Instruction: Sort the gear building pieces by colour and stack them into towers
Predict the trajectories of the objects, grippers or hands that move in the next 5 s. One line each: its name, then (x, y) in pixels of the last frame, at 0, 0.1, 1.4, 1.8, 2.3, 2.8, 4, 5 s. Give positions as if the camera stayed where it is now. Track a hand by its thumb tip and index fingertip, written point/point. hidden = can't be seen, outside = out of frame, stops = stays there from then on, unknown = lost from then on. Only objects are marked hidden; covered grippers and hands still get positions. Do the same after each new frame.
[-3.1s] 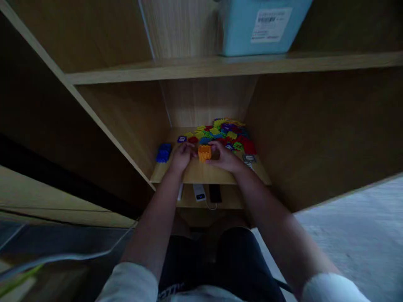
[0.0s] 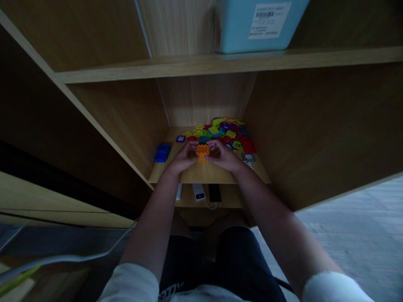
right hand: (205, 158)/(206, 144) (205, 158)/(206, 145) (205, 158)/(207, 145) (206, 158)/(207, 145) (211, 152)/(209, 144) stops

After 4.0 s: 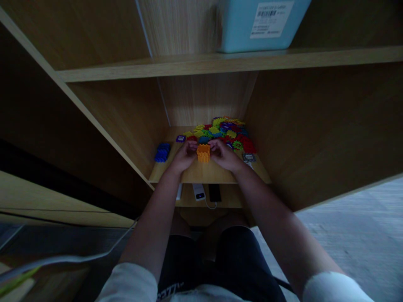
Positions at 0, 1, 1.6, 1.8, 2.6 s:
right hand: (209, 155)/(208, 145) (210, 153)/(208, 145) (205, 159)/(207, 145) (205, 158)/(207, 145) (227, 136)/(223, 137)

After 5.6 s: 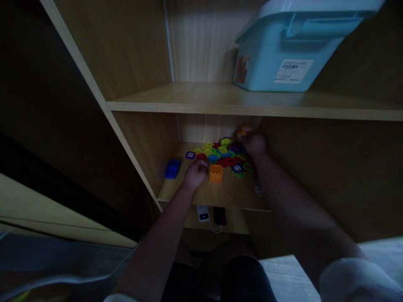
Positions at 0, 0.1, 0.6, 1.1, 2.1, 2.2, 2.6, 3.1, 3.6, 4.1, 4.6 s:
orange gear piece with sticker: (244, 132) (247, 132) (239, 150) (250, 148) (240, 157) (238, 157) (236, 157) (237, 156) (240, 157) (235, 153) (217, 159)
right hand: (242, 136)/(244, 138) (242, 138)/(243, 140) (236, 157)/(237, 161) (247, 154)/(244, 154) (237, 158)/(241, 162) (234, 158)/(240, 162) (231, 160)/(234, 157) (233, 159)/(236, 158) (233, 159)/(242, 152) (234, 158)/(238, 147) (219, 161)/(220, 153)

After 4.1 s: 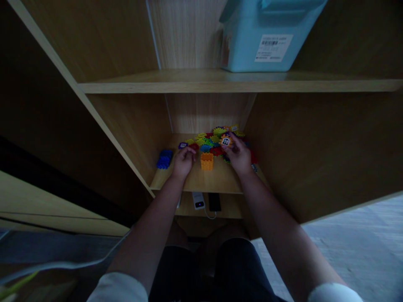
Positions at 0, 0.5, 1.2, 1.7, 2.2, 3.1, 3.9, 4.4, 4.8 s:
orange gear piece with sticker: (225, 141) (207, 147) (198, 153) (205, 154) stops
left hand: (191, 153)/(195, 154) (195, 149)/(195, 149) (198, 151)/(196, 156) (195, 148)/(196, 148) (206, 164)/(203, 149) stops
right hand: (224, 146)/(229, 134) (208, 149)/(209, 141) (201, 160)/(200, 150) (207, 159)/(211, 151) (209, 160)/(213, 151) (218, 153)/(219, 149) (215, 156)/(215, 154) (215, 160)/(213, 154) (217, 159)/(214, 153)

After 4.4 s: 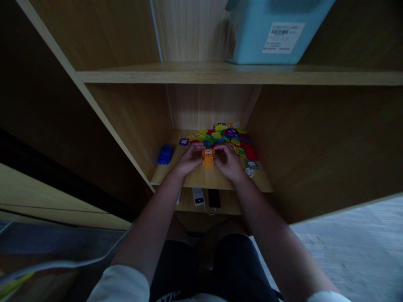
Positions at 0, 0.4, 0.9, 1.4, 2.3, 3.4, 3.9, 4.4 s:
orange gear piece with sticker: hidden hidden hidden hidden (218, 141) (218, 146) (216, 146) (213, 152)
left hand: (206, 160)/(203, 146) (206, 159)/(203, 146) (198, 157)/(201, 146) (198, 157)/(200, 146) (200, 148)/(199, 150) (193, 145)/(195, 144) (202, 150)/(202, 142) (206, 155)/(206, 142)
right hand: (216, 156)/(214, 151) (218, 156)/(216, 150) (224, 154)/(222, 152) (224, 153)/(225, 145) (224, 151)/(221, 137) (221, 148)/(225, 146) (218, 150)/(223, 143) (216, 152)/(217, 146)

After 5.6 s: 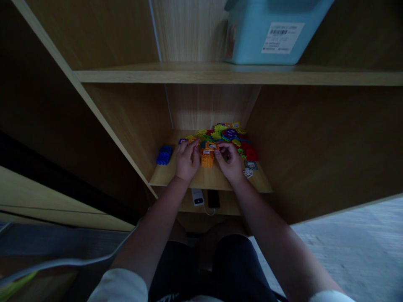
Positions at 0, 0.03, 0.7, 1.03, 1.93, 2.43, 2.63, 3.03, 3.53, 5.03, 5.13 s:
orange gear piece with sticker: (212, 147) (210, 147) (206, 150) stops
right hand: (216, 151)/(217, 148) (215, 151)/(217, 148) (209, 154)/(211, 151) stops

